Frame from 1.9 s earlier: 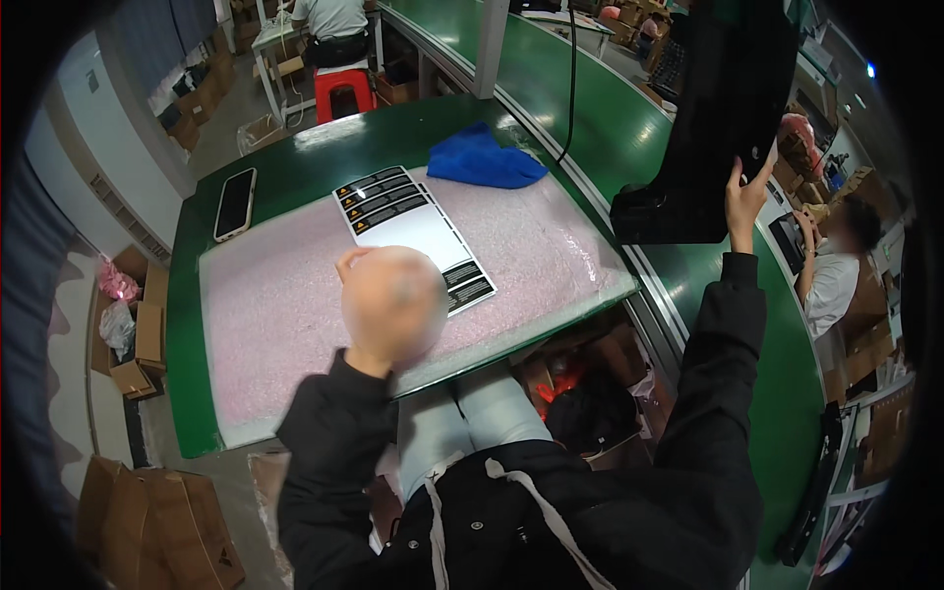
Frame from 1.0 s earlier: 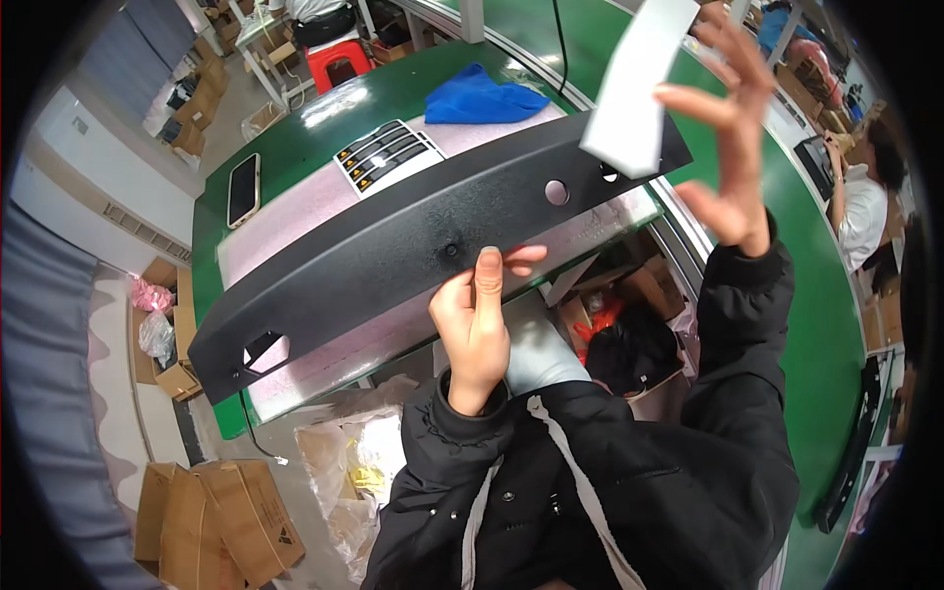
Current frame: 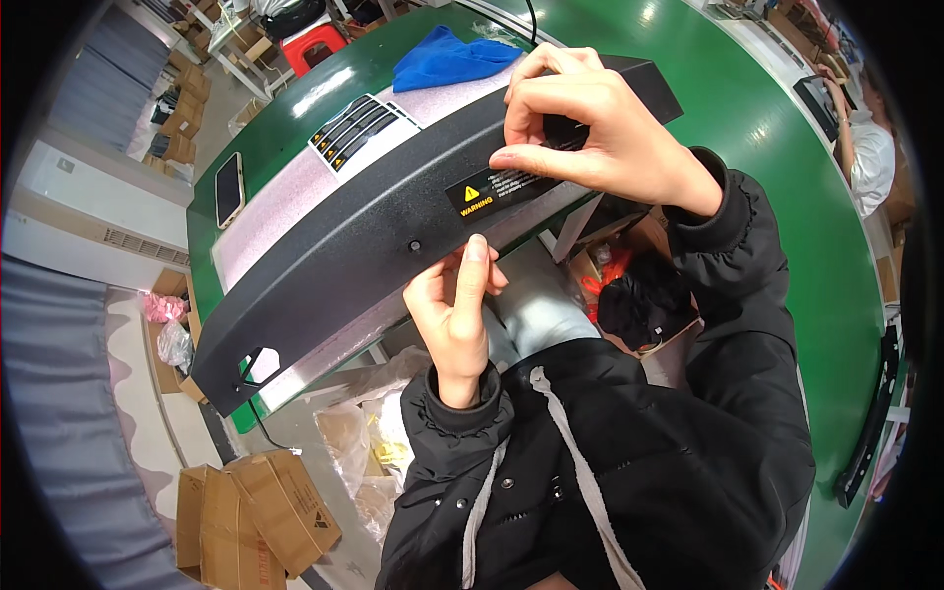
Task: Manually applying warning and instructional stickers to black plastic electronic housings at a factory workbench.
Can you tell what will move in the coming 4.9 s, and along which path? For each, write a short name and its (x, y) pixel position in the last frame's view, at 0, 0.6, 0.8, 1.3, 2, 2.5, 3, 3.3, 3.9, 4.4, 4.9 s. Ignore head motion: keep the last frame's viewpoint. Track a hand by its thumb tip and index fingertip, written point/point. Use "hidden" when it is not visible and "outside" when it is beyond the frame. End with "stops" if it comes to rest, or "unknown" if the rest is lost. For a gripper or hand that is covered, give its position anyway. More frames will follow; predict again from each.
long black plastic housing: (401, 221) (401, 219) (401, 219) (402, 217) (402, 201) (406, 201) (411, 196) (398, 194) (449, 163) (508, 230) (726, 105)
black warning sticker: (513, 180) (512, 184) (512, 183) (513, 186) (504, 168) (505, 168) (507, 166) (464, 186) (520, 158) (684, 290) (752, 215)
left hand: (477, 242)/(492, 244) (464, 234)/(490, 247) (460, 228)/(486, 240) (466, 220)/(475, 213) (455, 210)/(460, 200) (447, 211)/(445, 193) (448, 213)/(451, 199) (445, 212)/(456, 204) (437, 204)/(447, 190) (603, 278)/(591, 235) (712, 229)/(696, 181)
right hand: (508, 164)/(534, 146) (502, 166)/(523, 141) (503, 164)/(522, 141) (519, 171)/(536, 147) (544, 147)/(543, 99) (537, 149)/(541, 91) (556, 126)/(581, 54) (536, 176)/(519, 123) (659, 141)/(653, 71) (733, 173)/(706, 157) (823, 220)/(792, 237)

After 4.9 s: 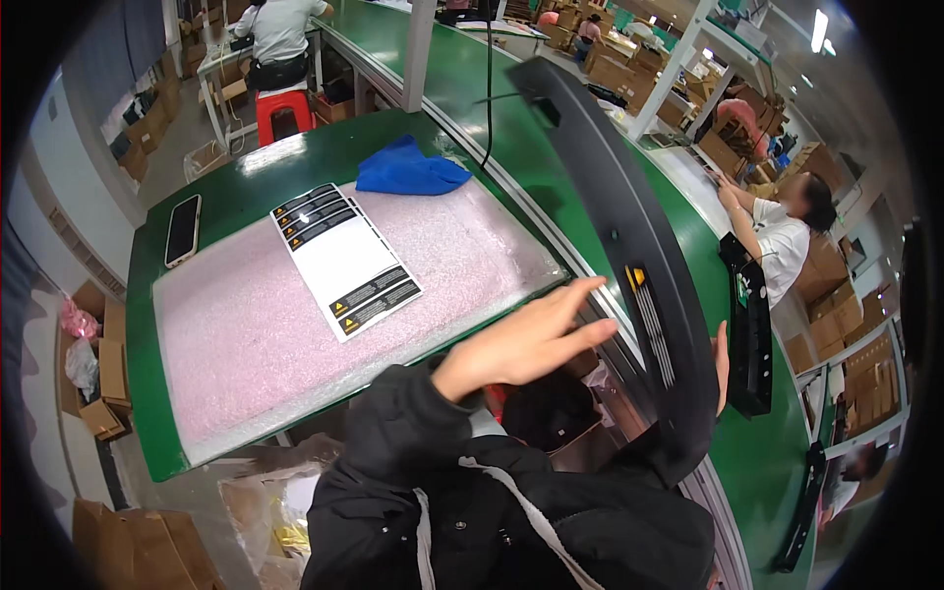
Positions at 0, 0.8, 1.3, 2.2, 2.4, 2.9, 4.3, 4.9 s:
long black plastic housing: (637, 236) (621, 201) (569, 187) (569, 187) (569, 187) (569, 187) hidden hidden
partly used warning sticker sheet: (333, 248) (334, 235) (308, 193) (310, 223) stops
black warning sticker: (317, 220) (311, 209) (291, 159) (290, 203) (294, 205) (303, 209) hidden (336, 176)
black warning sticker: (322, 232) (317, 220) (300, 176) (306, 211) (310, 214) (317, 220) hidden (343, 198)
left hand: (613, 336)/(603, 301) (335, 276)/(312, 278) (322, 241)/(316, 237) (314, 234)/(318, 236) (315, 239)/(320, 241) (316, 244)/(321, 242) (315, 251)/(324, 242) (271, 235)/(276, 236)
right hand: (718, 319)/(687, 337) (652, 196)/(660, 213) (350, 188)/(348, 202) (325, 248)/(321, 229) (325, 244)/(319, 235) (328, 234)/(326, 236) (330, 238)/(330, 236) (358, 189)/(353, 194)

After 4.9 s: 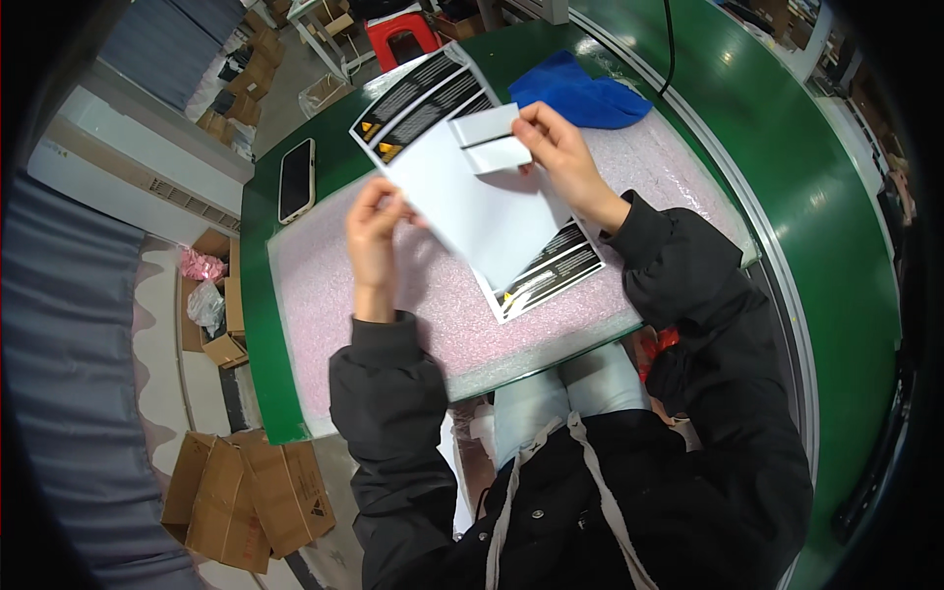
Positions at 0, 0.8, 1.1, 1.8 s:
partly used warning sticker sheet: (457, 177) (440, 252) stops
black warning sticker: (484, 124) (474, 154) (477, 154) (439, 110)
black warning sticker: (497, 155) (479, 166) (487, 167) (505, 120)
left hand: (400, 195)/(408, 195) (342, 201)/(374, 183) (413, 214)/(469, 169) (415, 238)/(442, 149)
right hand: (514, 131)/(507, 136) (529, 118)/(525, 111) (496, 172)/(493, 149) (495, 188)/(478, 151)

